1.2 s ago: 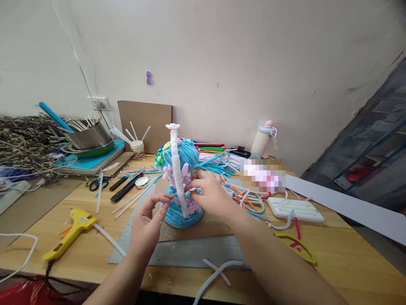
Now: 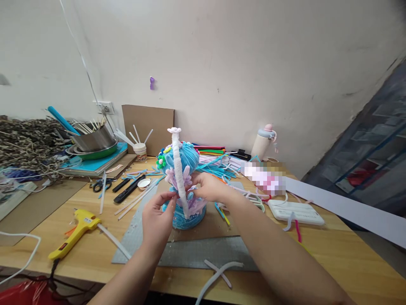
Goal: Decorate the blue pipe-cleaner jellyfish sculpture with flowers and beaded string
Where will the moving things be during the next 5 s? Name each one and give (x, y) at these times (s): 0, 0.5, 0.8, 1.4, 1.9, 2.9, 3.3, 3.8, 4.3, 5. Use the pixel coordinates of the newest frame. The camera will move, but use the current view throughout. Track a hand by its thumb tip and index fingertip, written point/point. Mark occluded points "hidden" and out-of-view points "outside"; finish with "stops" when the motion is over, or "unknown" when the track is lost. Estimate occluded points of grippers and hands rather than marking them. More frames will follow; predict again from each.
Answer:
thin clear beaded string: (178, 197) (178, 200) (177, 232) (184, 229) (193, 200) (191, 230) (187, 234) (205, 227) (203, 196) (164, 187)
left hand: (176, 197)/(176, 195) (179, 195)/(178, 194) (172, 206)/(164, 199) (169, 239)/(169, 241) (171, 203)/(173, 203) (175, 199)/(177, 194) (171, 204)/(175, 200) (162, 207)/(167, 198) (165, 201)/(161, 203) (158, 189)/(155, 194)
right hand: (191, 194)/(182, 191) (191, 194)/(183, 192) (195, 188)/(191, 189) (207, 189)/(206, 192) (222, 196)/(221, 198) (197, 185)/(196, 187) (209, 183)/(208, 187) (232, 175)/(231, 180) (249, 169)/(250, 174) (197, 194)/(192, 189)

